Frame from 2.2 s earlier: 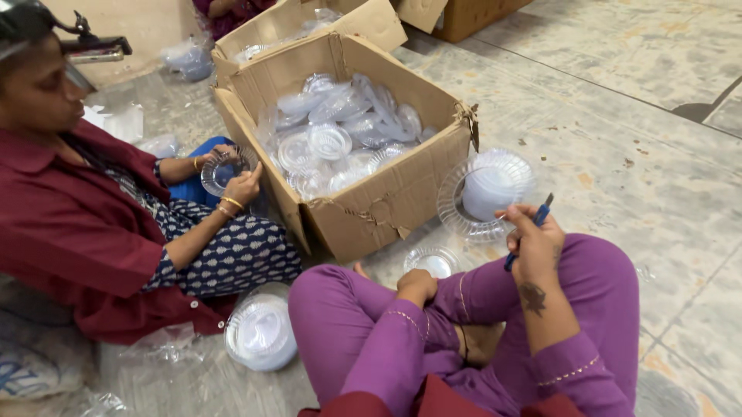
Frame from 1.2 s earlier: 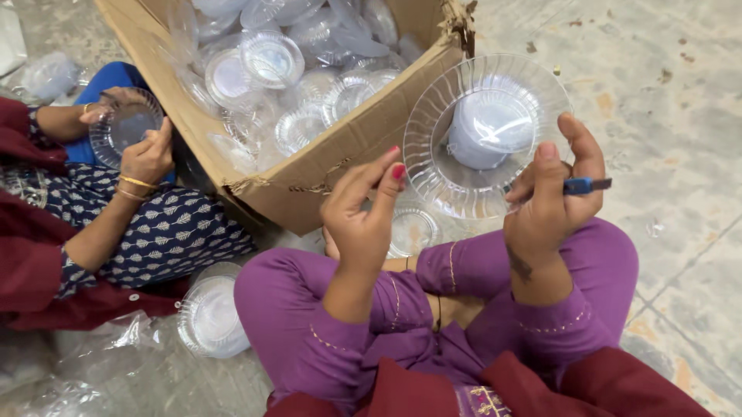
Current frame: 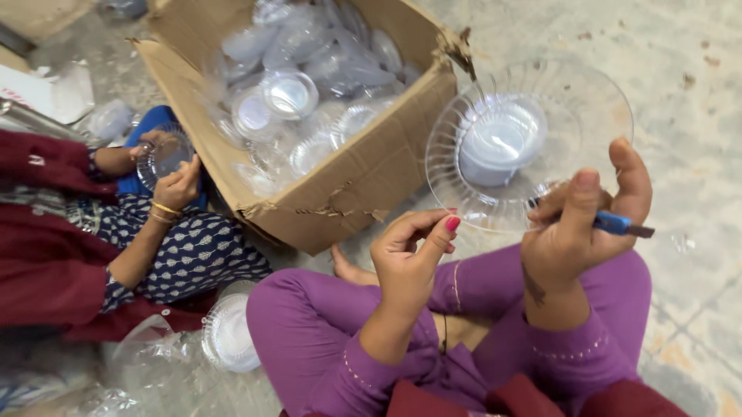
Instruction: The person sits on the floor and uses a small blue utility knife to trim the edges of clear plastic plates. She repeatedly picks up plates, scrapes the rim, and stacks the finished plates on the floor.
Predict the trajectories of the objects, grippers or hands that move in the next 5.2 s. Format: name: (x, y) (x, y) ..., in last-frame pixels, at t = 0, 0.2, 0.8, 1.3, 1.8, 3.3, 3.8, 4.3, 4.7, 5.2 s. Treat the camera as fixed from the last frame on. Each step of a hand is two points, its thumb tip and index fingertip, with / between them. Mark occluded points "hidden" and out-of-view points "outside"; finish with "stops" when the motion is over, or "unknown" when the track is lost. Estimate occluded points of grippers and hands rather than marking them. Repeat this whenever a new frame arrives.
blue utility knife: (603, 221) (599, 219) (536, 256) (521, 264) (513, 265) (416, 190) (378, 220) (383, 225) (407, 188) (395, 222)
clear plastic plate: (529, 145) (522, 153) (470, 183) (459, 192) (456, 194) (391, 205) (383, 214) (382, 215) (383, 207) (375, 212)
left hand: (452, 224)/(450, 215) (441, 220)/(441, 213) (453, 220)/(451, 221) (459, 227)/(462, 233) (462, 231)/(465, 235) (383, 216)/(377, 213) (370, 217)/(365, 205) (372, 223)/(370, 207) (368, 226)/(368, 207) (365, 227)/(365, 205)
right hand: (590, 176)/(613, 152) (585, 174)/(608, 152) (527, 214)/(542, 195) (506, 221)/(518, 201) (494, 213)/(505, 200) (413, 198)/(410, 177) (386, 234)/(372, 215) (393, 236)/(370, 217) (422, 204)/(401, 184) (402, 226)/(381, 212)

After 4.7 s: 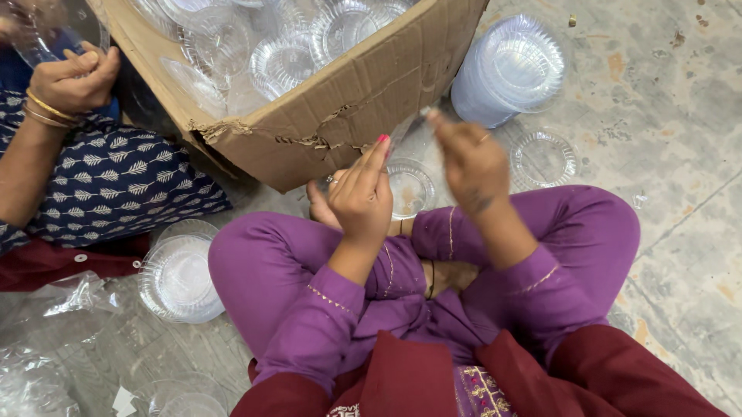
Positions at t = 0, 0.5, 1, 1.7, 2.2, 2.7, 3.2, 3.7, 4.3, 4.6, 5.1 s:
blue utility knife: (434, 118) (419, 160) (425, 148) (426, 159) (433, 130) (395, 157) (397, 172) (403, 169) (463, 110) (406, 148) (409, 155)
clear plastic plate: (400, 139) (393, 145) (394, 143) (395, 146) (397, 127) (420, 151) (401, 157) (400, 154) (393, 159) (393, 148) (389, 146)
left hand: (376, 162)/(384, 138) (375, 163)/(384, 136) (378, 165)/(387, 139) (378, 165)/(386, 150) (377, 160)/(364, 157) (391, 160)/(395, 139) (376, 179)/(385, 137) (381, 167)/(385, 135) (379, 165)/(383, 139) (379, 160)/(379, 137) (375, 167)/(378, 136)
right hand: (445, 140)/(430, 113) (423, 165)/(406, 147) (430, 154)/(419, 133) (432, 161)/(427, 142) (435, 145)/(437, 116) (404, 171)/(393, 147) (397, 182)/(402, 153) (403, 174)/(408, 150) (462, 111)/(470, 95) (413, 161)/(410, 136) (407, 165)/(410, 140)

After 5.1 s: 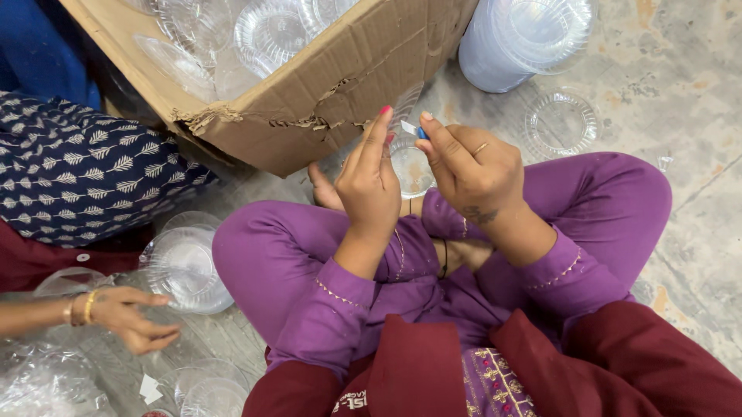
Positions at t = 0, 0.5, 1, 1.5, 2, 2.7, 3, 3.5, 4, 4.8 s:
blue utility knife: (422, 133) (442, 100) (433, 132) (431, 128) (436, 124) (452, 127) (442, 152) (435, 161) (423, 178) (485, 131)
clear plastic plate: (398, 122) (400, 123) (404, 123) (403, 118) (405, 121) (383, 119) (392, 127) (384, 122) (387, 127) (419, 141)
left hand: (383, 147)/(385, 111) (382, 147)/(386, 114) (381, 150)/(386, 117) (381, 147)/(388, 114) (386, 148)/(391, 115) (377, 147)/(388, 113) (410, 160)/(408, 122) (412, 163)/(408, 122) (420, 168)/(408, 124) (427, 185)/(440, 162)
right hand: (420, 144)/(423, 116) (442, 115)/(447, 88) (431, 140)/(437, 114) (429, 138)/(435, 111) (435, 131)/(438, 106) (460, 126)/(448, 125) (408, 197)/(435, 159) (406, 191)/(427, 158) (412, 187)/(415, 157) (484, 213)/(464, 133)

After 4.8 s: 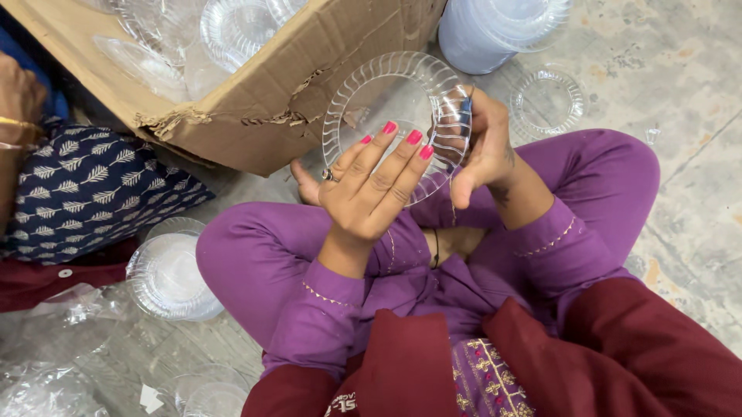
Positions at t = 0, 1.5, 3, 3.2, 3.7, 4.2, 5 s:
blue utility knife: (465, 112) (428, 131) (629, 96) outside (612, 192) (457, 104) (547, 55)
clear plastic plate: (398, 127) (391, 116) (393, 140) (408, 142) (416, 151) (449, 162) outside
left hand: (409, 172)/(420, 148) (377, 169)/(390, 136) (345, 131)/(353, 123) (362, 136)/(363, 128) (376, 136)/(375, 133) (380, 137)/(382, 131) (399, 140)/(399, 136)
right hand: (468, 198)/(445, 116) (414, 162)/(410, 126) (601, 85)/(646, 41) outside (571, 134)/outside (435, 126)/(436, 73) (525, 42)/(544, 32)

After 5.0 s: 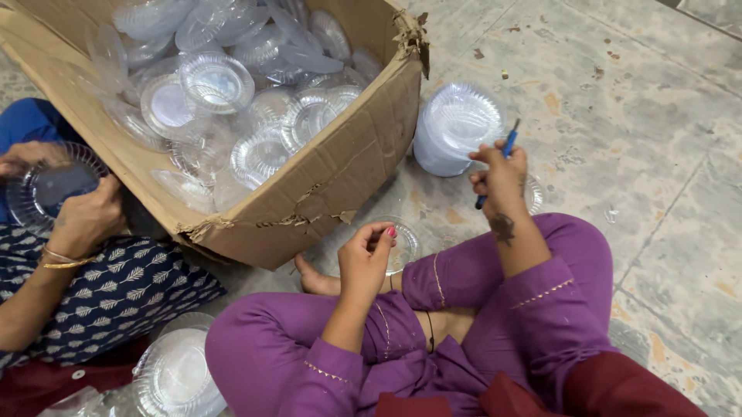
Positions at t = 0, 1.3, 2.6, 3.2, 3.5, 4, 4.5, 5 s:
blue utility knife: (502, 156) (401, 216) (472, 157) (469, 172) (465, 177) (434, 188) (432, 189) (417, 195)
clear plastic plate: (392, 248) (383, 232) (402, 170) (397, 172) (393, 168) (374, 197) (388, 207) (392, 204)
left hand: (390, 229)/(390, 226) (393, 239)/(356, 229) (377, 219)/(375, 203) (417, 234)/(421, 226) (410, 232)/(414, 224) (346, 216)/(343, 205) (383, 221)/(379, 207) (387, 239)/(387, 208)
right hand: (482, 149)/(496, 141) (394, 224)/(415, 206) (448, 157)/(449, 144) (445, 169)/(448, 151) (442, 173)/(446, 155) (420, 186)/(418, 174) (427, 187)/(416, 169) (385, 234)/(417, 151)

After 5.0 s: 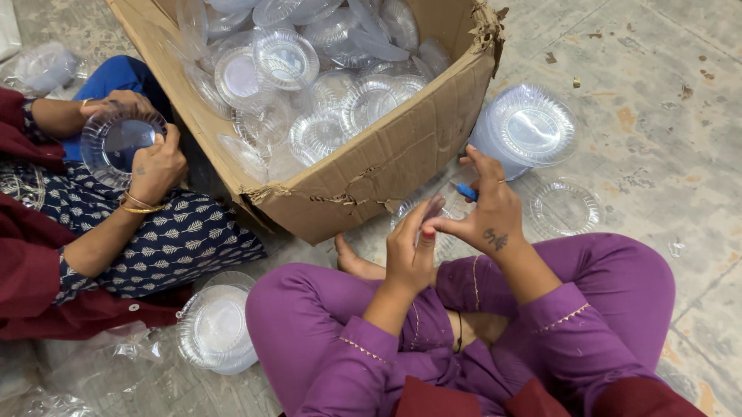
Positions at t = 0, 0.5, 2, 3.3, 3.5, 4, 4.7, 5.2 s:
blue utility knife: (465, 191) (463, 177) (422, 203) (426, 220) (428, 218) (433, 211) (492, 153) (640, 167)
clear plastic plate: (443, 195) (422, 192) (407, 202) (406, 199) (411, 200) (414, 197) (415, 205) (439, 215)
left hand: (429, 230)/(432, 200) (397, 203)/(394, 181) (400, 212)/(401, 185) (402, 216)/(400, 186) (405, 216)/(403, 187) (409, 213)/(407, 185) (404, 217)/(406, 196) (430, 230)/(446, 203)
right hand: (425, 226)/(472, 147) (448, 197)/(457, 150) (441, 213)/(412, 192) (429, 228)/(427, 206) (427, 227)/(427, 205) (432, 219)/(435, 198) (481, 169)/(489, 153) (633, 178)/(620, 160)

